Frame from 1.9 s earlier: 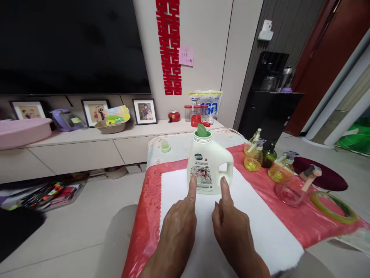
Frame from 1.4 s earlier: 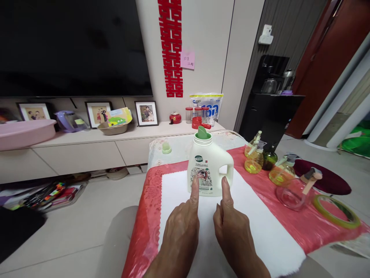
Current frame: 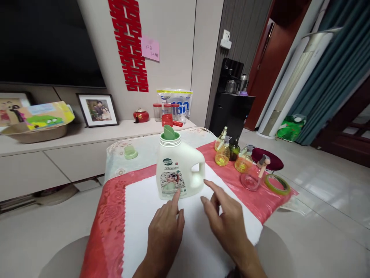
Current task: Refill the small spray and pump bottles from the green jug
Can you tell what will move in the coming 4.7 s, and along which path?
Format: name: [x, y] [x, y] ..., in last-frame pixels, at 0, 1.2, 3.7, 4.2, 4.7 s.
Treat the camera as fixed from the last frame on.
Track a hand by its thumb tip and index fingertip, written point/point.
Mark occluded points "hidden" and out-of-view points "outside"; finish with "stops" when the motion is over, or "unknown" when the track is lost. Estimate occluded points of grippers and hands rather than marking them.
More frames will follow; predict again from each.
pink translucent spray bottle body: [251, 179] [251, 177] hidden hidden [230, 184]
grey spray head with peach collar and trigger: [264, 161] [271, 156] [159, 215] [119, 203] [141, 198]
left hand: [177, 208]/[180, 191] [179, 217]/[186, 208] [169, 225]/[170, 216] [131, 211]/[135, 198] [149, 206]/[153, 195]
right hand: [207, 198]/[205, 183] [245, 177]/[260, 161] unknown

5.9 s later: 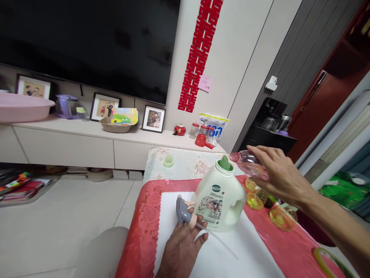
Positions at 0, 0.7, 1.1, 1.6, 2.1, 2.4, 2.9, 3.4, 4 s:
pink translucent spray bottle body: [252, 164] [248, 161] [247, 159] [247, 157] [247, 155] [247, 153] [246, 152] [245, 150] [246, 147]
right hand: [255, 170]/[249, 148] [253, 165]/[243, 147] [255, 164]/[241, 146] [257, 163]/[241, 145] [259, 158]/[243, 142] [259, 155]/[242, 141] [258, 153]/[240, 141] [258, 153]/[236, 143] [256, 153]/[234, 145]

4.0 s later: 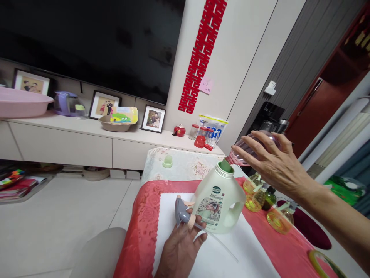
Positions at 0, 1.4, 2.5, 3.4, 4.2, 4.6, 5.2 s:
pink translucent spray bottle body: [246, 151] outside [221, 254] [222, 254] [218, 241] stops
left hand: [187, 223]/[188, 214] [194, 223]/[192, 210] [196, 219]/[195, 211] [195, 218]/[203, 216] [189, 214]/[191, 208] [190, 215]/[191, 206] [192, 217]/[192, 208]
right hand: [256, 156]/[235, 148] outside/[246, 247] [215, 268]/[225, 229] [213, 271]/[233, 238] [227, 262]/[237, 226] [220, 267]/[233, 221] [222, 269]/[232, 224]

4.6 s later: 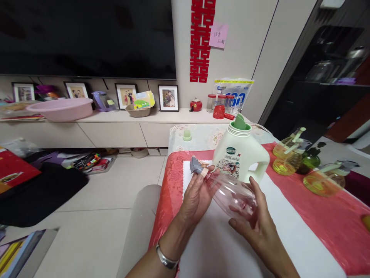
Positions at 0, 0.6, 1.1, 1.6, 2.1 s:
pink translucent spray bottle body: [234, 196] [235, 197] [233, 198] [226, 202] [223, 209]
left hand: [203, 172]/[205, 166] [204, 173]/[205, 168] [203, 174]/[204, 168] [199, 175]/[200, 168] [201, 180]/[204, 173]
right hand: [233, 212]/[251, 179] [237, 214]/[251, 183] [235, 214]/[251, 180] [228, 215]/[239, 181] [233, 220]/[228, 186]

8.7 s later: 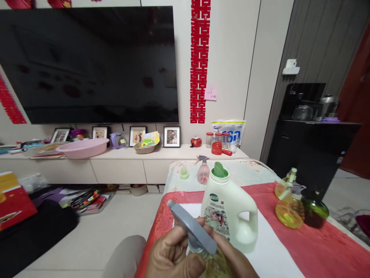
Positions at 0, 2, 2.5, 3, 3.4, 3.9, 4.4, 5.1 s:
yellow translucent spray bottle body: hidden hidden [232, 250] [245, 209] [254, 181] [245, 173] [243, 171] [240, 167]
grey spray head with pale green collar and trigger: hidden hidden [148, 183] [174, 196] [182, 197] stops

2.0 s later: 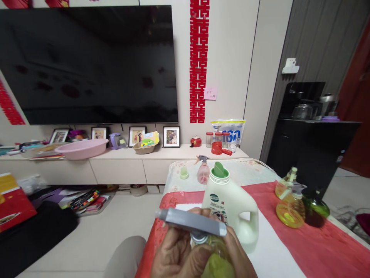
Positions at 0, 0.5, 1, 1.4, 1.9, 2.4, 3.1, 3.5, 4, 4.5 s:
yellow translucent spray bottle body: hidden [233, 251] [246, 209] [254, 181] [246, 173] [243, 171] [240, 167] [237, 162] [233, 156] [233, 153]
grey spray head with pale green collar and trigger: hidden [148, 183] [174, 196] [183, 198] stops

